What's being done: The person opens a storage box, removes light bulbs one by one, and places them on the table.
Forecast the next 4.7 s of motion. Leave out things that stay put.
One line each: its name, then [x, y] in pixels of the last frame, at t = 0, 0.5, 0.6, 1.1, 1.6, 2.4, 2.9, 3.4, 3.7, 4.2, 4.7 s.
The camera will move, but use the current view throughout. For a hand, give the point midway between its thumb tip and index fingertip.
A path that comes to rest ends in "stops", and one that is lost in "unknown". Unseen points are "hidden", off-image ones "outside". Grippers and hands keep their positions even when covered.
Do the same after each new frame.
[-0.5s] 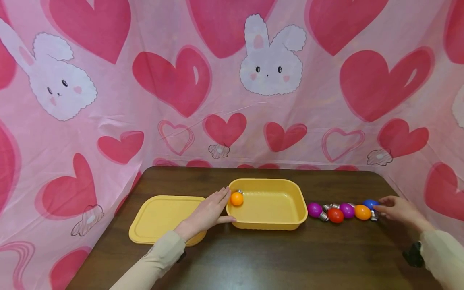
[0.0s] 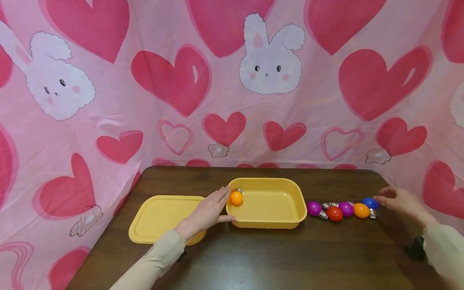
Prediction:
right hand: [382, 197] [358, 189] [350, 188] [318, 189] [291, 194] [259, 196] [247, 197] [241, 200] [239, 201] stops

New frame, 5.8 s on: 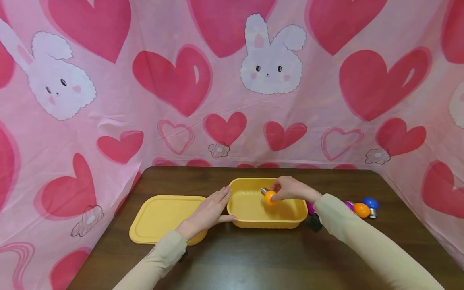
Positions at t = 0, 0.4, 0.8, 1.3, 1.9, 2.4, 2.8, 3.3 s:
orange light bulb: [270, 197] [288, 195] [314, 195] [342, 210] [357, 229] [356, 229] [356, 228] hidden
right hand: [271, 199] [289, 198] [316, 199] [346, 214] [361, 230] stops

